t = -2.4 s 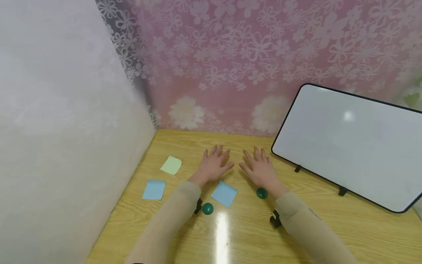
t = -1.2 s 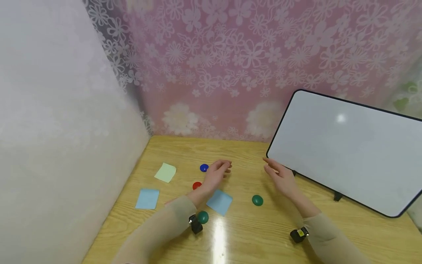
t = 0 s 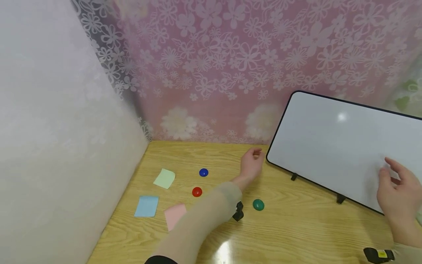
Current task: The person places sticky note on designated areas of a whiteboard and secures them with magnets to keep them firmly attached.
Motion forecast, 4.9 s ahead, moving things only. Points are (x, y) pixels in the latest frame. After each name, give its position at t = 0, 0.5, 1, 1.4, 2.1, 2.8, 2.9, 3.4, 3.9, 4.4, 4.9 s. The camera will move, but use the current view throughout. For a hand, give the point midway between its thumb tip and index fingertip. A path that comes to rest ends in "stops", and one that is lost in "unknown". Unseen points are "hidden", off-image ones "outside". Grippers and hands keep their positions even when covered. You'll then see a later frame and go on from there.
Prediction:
black-framed whiteboard: (351, 153) (351, 152) (353, 150) (353, 150) (355, 150) (354, 151) (354, 151) (344, 149) (331, 147) (316, 144) (304, 143)
left hand: (267, 150) (277, 146) (275, 143) (276, 144) (275, 146) (275, 148) (274, 149) (268, 149) (259, 151) (248, 152) (239, 153)
right hand: (391, 164) outside outside outside outside outside outside (421, 184) (402, 176) (382, 170) (367, 164)

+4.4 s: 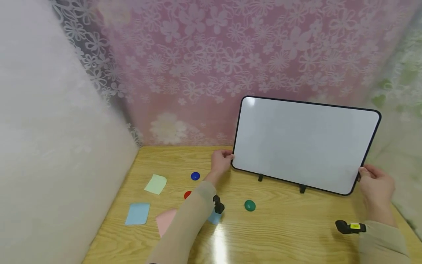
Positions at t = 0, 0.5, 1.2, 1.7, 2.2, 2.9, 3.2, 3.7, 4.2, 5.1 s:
black-framed whiteboard: (303, 144) (291, 142) (277, 142) (266, 141) (260, 141) stops
left hand: (238, 153) (229, 155) (219, 157) (210, 160) (205, 162) (201, 169) (190, 173) (173, 175) (162, 173) (159, 174)
right hand: (365, 166) (351, 161) (333, 158) (321, 155) (315, 154) (314, 159) (301, 174) (279, 187) (265, 195) (252, 203)

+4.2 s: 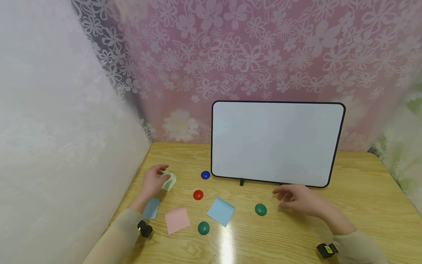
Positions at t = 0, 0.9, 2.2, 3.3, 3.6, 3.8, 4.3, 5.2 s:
round green magnet: (260, 210) (260, 210) (261, 209) (262, 210) (261, 209) (261, 208) (261, 206) (266, 202)
left hand: (174, 171) (170, 171) (170, 173) (169, 172) (166, 170) (165, 170) (165, 166) (168, 168)
right hand: (279, 200) (265, 208) (262, 212) (263, 212) (263, 210) (262, 208) (263, 205) (267, 202)

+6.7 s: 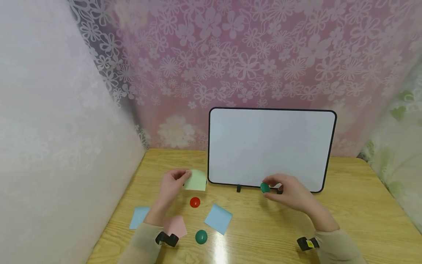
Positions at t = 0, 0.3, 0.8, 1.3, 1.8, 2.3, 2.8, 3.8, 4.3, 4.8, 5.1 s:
light green sticky note: (195, 180) (204, 181) (213, 180) (219, 177) (225, 170) (229, 164) (231, 161) (231, 144) (232, 138) (232, 133) (232, 133)
round green magnet: (265, 188) (261, 185) (259, 178) (256, 176) (253, 170) (251, 160) (244, 157) (238, 138) (237, 129) (237, 124) (236, 124)
left hand: (196, 172) (203, 172) (212, 171) (218, 168) (224, 162) (227, 157) (230, 152) (231, 135) (232, 128) (230, 123) (232, 122)
right hand: (267, 190) (263, 186) (261, 179) (259, 178) (255, 172) (253, 163) (247, 158) (241, 139) (241, 131) (241, 125) (240, 124)

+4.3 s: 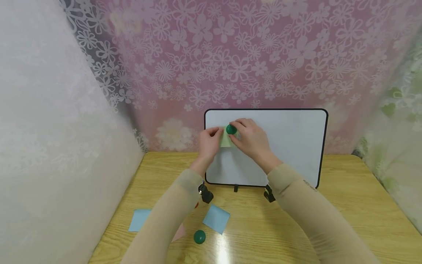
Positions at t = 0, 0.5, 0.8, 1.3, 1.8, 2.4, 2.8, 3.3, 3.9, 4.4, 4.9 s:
left hand: (227, 128) (225, 124) (227, 123) (227, 123) (227, 123) (227, 124) (224, 127) (219, 133) (215, 148) (208, 173) (193, 181)
right hand: (235, 131) (235, 125) (234, 125) (234, 124) (233, 123) (233, 124) (234, 125) (234, 134) (231, 152) (223, 184) (228, 198)

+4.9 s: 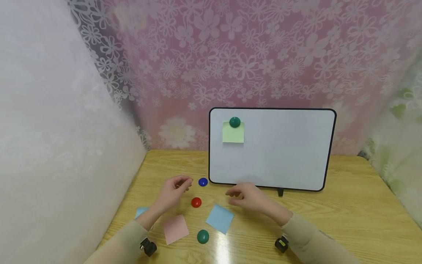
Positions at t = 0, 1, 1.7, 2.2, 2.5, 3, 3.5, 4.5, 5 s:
left hand: (197, 180) (178, 193) (183, 212) (183, 216) (182, 218) (180, 219) stops
right hand: (232, 198) (231, 207) (214, 224) (204, 236) (205, 239) (205, 239) (207, 241) stops

